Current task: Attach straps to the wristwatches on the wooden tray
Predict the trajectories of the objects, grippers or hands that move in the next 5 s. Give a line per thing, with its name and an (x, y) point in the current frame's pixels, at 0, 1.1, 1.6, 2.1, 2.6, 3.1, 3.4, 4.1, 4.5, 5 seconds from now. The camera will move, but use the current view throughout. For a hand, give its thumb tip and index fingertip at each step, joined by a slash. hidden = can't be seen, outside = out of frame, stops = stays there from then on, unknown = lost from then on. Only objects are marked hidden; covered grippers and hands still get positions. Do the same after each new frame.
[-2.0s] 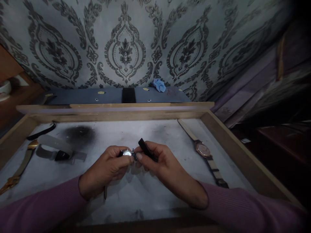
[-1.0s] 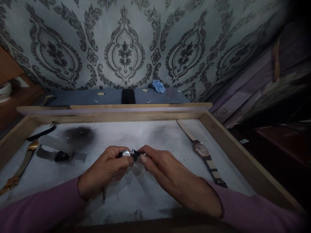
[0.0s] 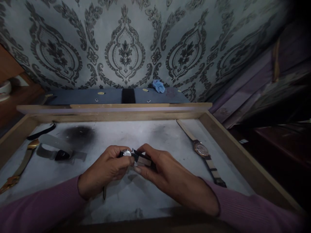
flat black blade: (139, 154) (136, 155) (135, 157) (135, 157) (135, 155) (136, 152) (141, 149) (153, 141) stops
thin metal tweezers: hidden hidden hidden hidden hidden hidden (163, 167) (159, 159) (147, 148) (146, 152)
left hand: (138, 160)/(132, 164) (137, 158)/(129, 163) (137, 161)/(128, 169) (139, 161)/(129, 169) (135, 161)/(129, 166) (134, 159)/(127, 165) (135, 159)/(126, 166) (135, 162)/(129, 170) stops
right hand: (135, 168)/(139, 164) (145, 164)/(136, 161) (146, 164)/(135, 157) (145, 165)/(134, 155) (142, 162)/(133, 157) (138, 161)/(131, 156) (157, 140)/(148, 136) (162, 159)/(162, 165) (151, 153)/(142, 147) (148, 153)/(142, 153)

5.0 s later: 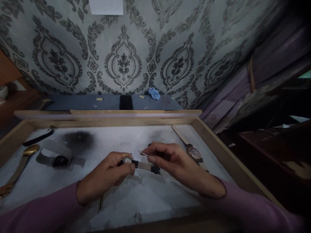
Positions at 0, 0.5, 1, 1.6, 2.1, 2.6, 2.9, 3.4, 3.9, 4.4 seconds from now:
thin metal tweezers: (145, 155) (145, 158) (138, 161) (142, 161) (141, 161) (141, 159) (142, 161) (143, 162) hidden hidden
left hand: (137, 167)/(129, 174) (136, 167)/(128, 173) (135, 166)/(127, 174) (135, 166)/(127, 174) (136, 166)/(126, 174) (137, 163)/(130, 173) (139, 164)/(128, 174) (139, 167)/(130, 176) (141, 170)/(129, 176) (143, 167)/(129, 174)
right hand: (146, 156)/(142, 157) (143, 159)/(148, 164) (141, 162)/(142, 168) (139, 162)/(141, 170) (142, 161)/(144, 169) (143, 160)/(147, 171) (142, 161)/(147, 173) (144, 163)/(149, 174) (144, 162)/(150, 173) (146, 162)/(154, 173)

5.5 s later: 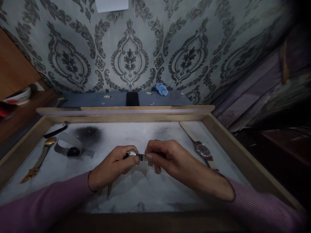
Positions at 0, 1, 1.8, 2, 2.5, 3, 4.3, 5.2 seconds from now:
mesh watch strap with black ends: (145, 158) (144, 157) (144, 156) (144, 157) (146, 158) (149, 158) (150, 153) (151, 153)
left hand: (141, 157)/(133, 164) (140, 158)/(132, 165) (140, 157)/(133, 164) (140, 158)/(133, 165) (143, 158)/(133, 165) (145, 157)/(138, 165) (143, 151)/(137, 161) (142, 152)/(144, 162)
right hand: (148, 155)/(150, 164) (147, 153)/(146, 163) (146, 153)/(145, 163) (147, 155)/(154, 170) (148, 156)/(158, 169) (154, 156)/(158, 168) (147, 156)/(149, 159) (146, 156)/(153, 159)

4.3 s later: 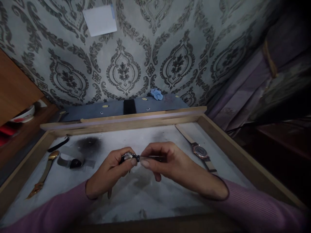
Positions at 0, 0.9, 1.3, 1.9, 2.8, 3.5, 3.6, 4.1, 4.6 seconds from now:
mesh watch strap with black ends: (144, 159) (145, 160) (145, 159) (147, 158) (147, 156) (149, 153) (149, 153) (147, 154) (146, 155)
thin metal tweezers: (151, 157) (154, 153) (155, 152) (156, 152) (155, 152) (157, 150) (157, 150) (156, 152) (154, 153)
left hand: (138, 158)/(133, 168) (137, 159)/(140, 168) (136, 157)/(135, 163) (136, 156)/(135, 162) (137, 158)/(138, 163) (136, 155)/(129, 161) (135, 155)/(130, 161) (139, 159)/(139, 168) (142, 161)/(139, 171)
right hand: (139, 163)/(143, 165) (140, 163)/(148, 165) (143, 159)/(150, 161) (144, 158)/(152, 160) (142, 156)/(150, 158) (145, 152)/(153, 154) (145, 153)/(152, 154) (143, 155)/(151, 156) (141, 156)/(149, 158)

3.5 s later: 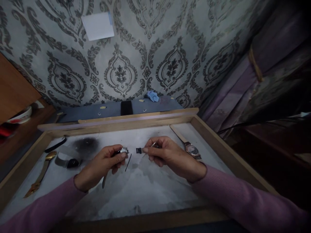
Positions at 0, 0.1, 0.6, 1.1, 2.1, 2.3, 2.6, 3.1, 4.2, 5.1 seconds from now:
small silver wristwatch: (124, 151) (124, 152) (129, 156) (129, 157) (129, 157) (129, 158) (129, 158) (129, 158) (127, 159) (126, 159)
mesh watch strap with black ends: (143, 151) (143, 150) (142, 152) (141, 153) (139, 155) (140, 155) (140, 156) (140, 156) (137, 159) (136, 159)
thin metal tweezers: (150, 148) (151, 148) (149, 149) (148, 150) (146, 152) (146, 152) (147, 152) (147, 153) (146, 156) hidden
left hand: (131, 153)/(125, 159) (131, 153)/(126, 159) (134, 157)/(134, 165) (136, 158)/(134, 168) (137, 160)/(134, 168) (137, 160)/(134, 168) (137, 159)/(133, 169) (138, 161)/(133, 170) (138, 164)/(133, 167) (136, 164)/(134, 167)
right hand: (140, 150)/(147, 152) (140, 151)/(146, 152) (137, 152)/(145, 154) (136, 154)/(144, 156) (135, 156)/(144, 158) (135, 157)/(143, 158) (136, 157)/(143, 159) (136, 157)/(144, 159) (133, 162)/(141, 164) (136, 160)/(129, 159)

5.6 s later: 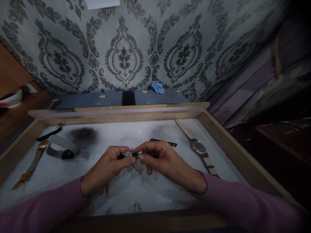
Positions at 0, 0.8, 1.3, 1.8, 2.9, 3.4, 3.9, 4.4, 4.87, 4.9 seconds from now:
left hand: (141, 157)/(138, 163) (137, 159)/(141, 163) (136, 158)/(135, 166) stops

